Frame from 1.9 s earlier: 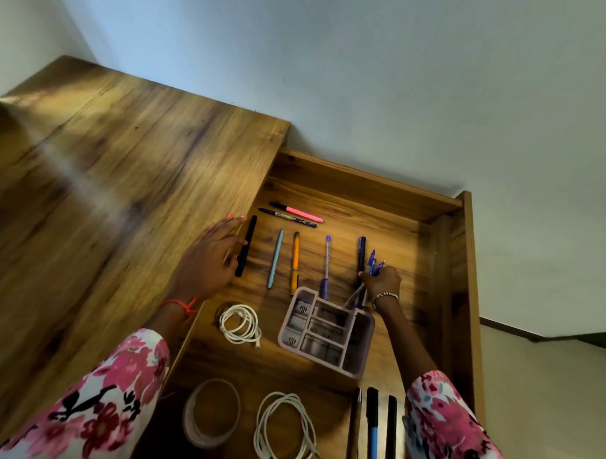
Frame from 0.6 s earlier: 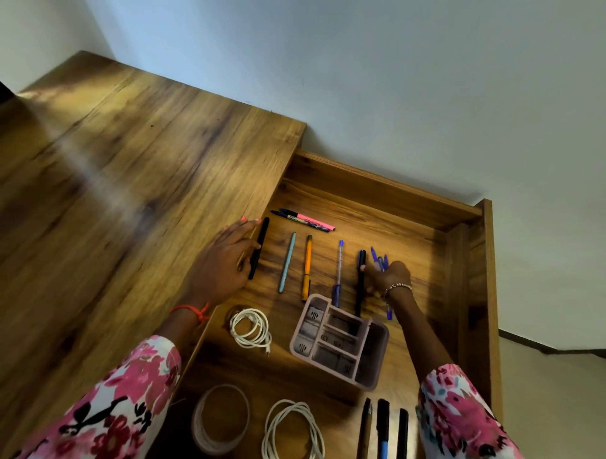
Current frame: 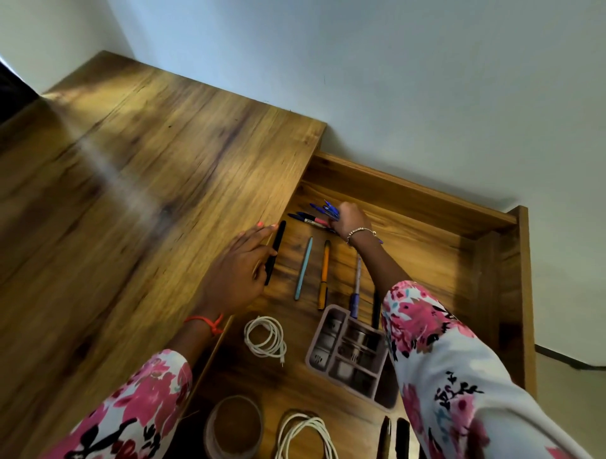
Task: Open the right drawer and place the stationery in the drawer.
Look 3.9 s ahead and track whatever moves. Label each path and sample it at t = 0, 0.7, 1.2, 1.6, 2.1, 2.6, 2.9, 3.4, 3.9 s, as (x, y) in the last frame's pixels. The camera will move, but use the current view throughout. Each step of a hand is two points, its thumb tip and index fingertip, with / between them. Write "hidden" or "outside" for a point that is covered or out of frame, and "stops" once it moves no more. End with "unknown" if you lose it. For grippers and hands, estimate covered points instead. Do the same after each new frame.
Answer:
clear ballpoint pen with blue cap: (329, 214) (331, 194) (373, 222) (386, 240) (393, 243) stops
blue and silver pen: (333, 211) (331, 190) (382, 218) (400, 241) (417, 223) (404, 299) stops
clear ballpoint pen with blue cap: (336, 211) (334, 191) (387, 219) (404, 242) (420, 225) (409, 302) (411, 304) (422, 308) (436, 312)
pink marker with black cap: (319, 221) (318, 194) (326, 198) stops
right hand: (329, 222)/(334, 219) (336, 194)/(334, 191) (374, 230)/(377, 216) (400, 246)/(395, 234) (411, 225)/(411, 225) (402, 293)/(410, 291) (409, 295)/(413, 292) (432, 302)/(430, 302) (436, 305)/(436, 304)

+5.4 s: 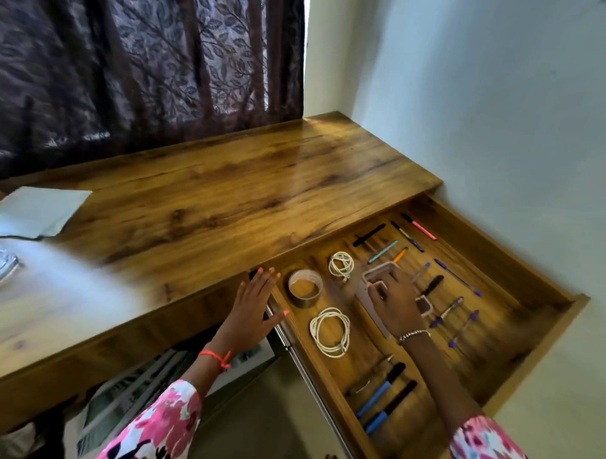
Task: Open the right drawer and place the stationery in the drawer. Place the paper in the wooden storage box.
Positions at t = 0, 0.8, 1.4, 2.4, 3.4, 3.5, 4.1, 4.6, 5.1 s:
wooden desk drawer: (407, 317) (407, 317) (416, 305) (390, 273) (358, 234) (357, 232) (359, 227) (351, 225) hidden
left hand: (286, 308)/(277, 269) (421, 383)/(387, 340) (495, 424)/(451, 374) (421, 341)/(388, 308) (342, 251)/(314, 225) (338, 246)/(308, 223) (326, 241)/(306, 222) (299, 232)/(277, 210) (131, 275)/(101, 257)
right hand: (372, 284)/(372, 281) (440, 336)/(429, 301) (488, 376)/(458, 333) (424, 307)/(409, 281) (349, 231)/(340, 212) (344, 230)/(334, 213) (336, 238)/(321, 220) (302, 224)/(292, 211) (170, 244)/(165, 228)

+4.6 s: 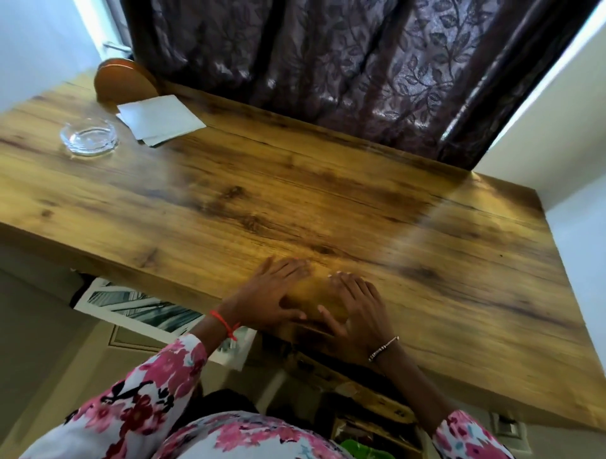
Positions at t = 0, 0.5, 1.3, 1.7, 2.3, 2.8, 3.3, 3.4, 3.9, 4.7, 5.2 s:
stack of white paper napkins: (160, 119) (160, 119) (160, 119) (161, 120) (178, 133) (180, 136) (182, 133) (183, 134) (182, 126) (163, 119) (161, 131)
left hand: (309, 311)/(314, 265) (136, 223)/(138, 189) (84, 144)/(82, 123) (108, 106)/(105, 91) (137, 115)/(131, 105) (136, 115)/(130, 118) (135, 111)/(138, 112) (135, 109)/(140, 109) (138, 101)/(143, 98) (115, 88)/(122, 83) (111, 94)/(114, 85)
right hand: (320, 305)/(331, 279) (184, 220)/(198, 201) (157, 145)/(167, 140) (178, 124)/(191, 120) (182, 127)/(206, 118) (189, 129)/(206, 121) (190, 129)/(206, 122) (190, 129)/(206, 121) (192, 108)/(208, 110) (166, 98)/(173, 102) (170, 106)/(187, 100)

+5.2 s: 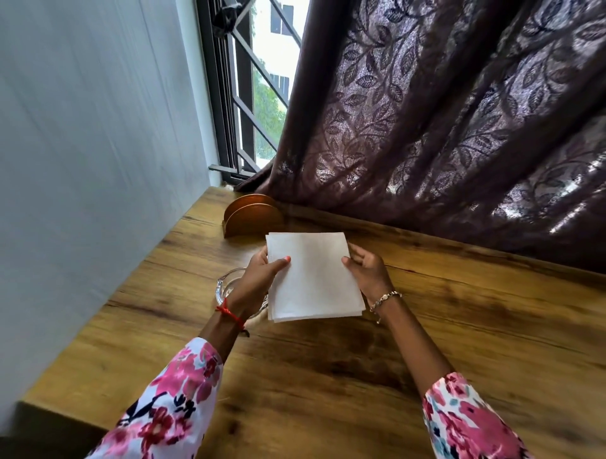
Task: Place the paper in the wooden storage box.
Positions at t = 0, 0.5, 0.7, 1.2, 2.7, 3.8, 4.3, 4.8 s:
stack of white paper napkins: (312, 275) (308, 272) (303, 270) (300, 266) (265, 266) (247, 212) (252, 189) (252, 203)
left hand: (290, 257)/(288, 244) (286, 257)/(281, 242) (282, 261)/(277, 240) (279, 257)/(257, 223) (250, 254)/(248, 244) (221, 224)/(216, 209) (224, 194)/(226, 188) (225, 218)/(227, 211)
right hand: (342, 258)/(348, 243) (333, 268)/(340, 245) (324, 268)/(332, 244) (330, 266)/(339, 237) (295, 288)/(278, 254) (277, 219)/(272, 208) (282, 195)/(281, 190) (283, 215)/(280, 211)

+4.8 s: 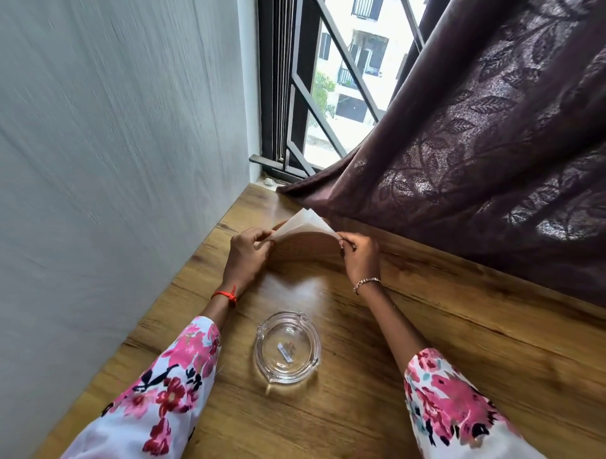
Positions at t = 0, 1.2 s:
stack of white paper napkins: (305, 225) (305, 249)
semicircular wooden napkin holder: (303, 246) (304, 273)
left hand: (270, 241)/(273, 232) (245, 271)/(250, 246)
right hand: (342, 242)/(338, 235) (359, 264)/(354, 254)

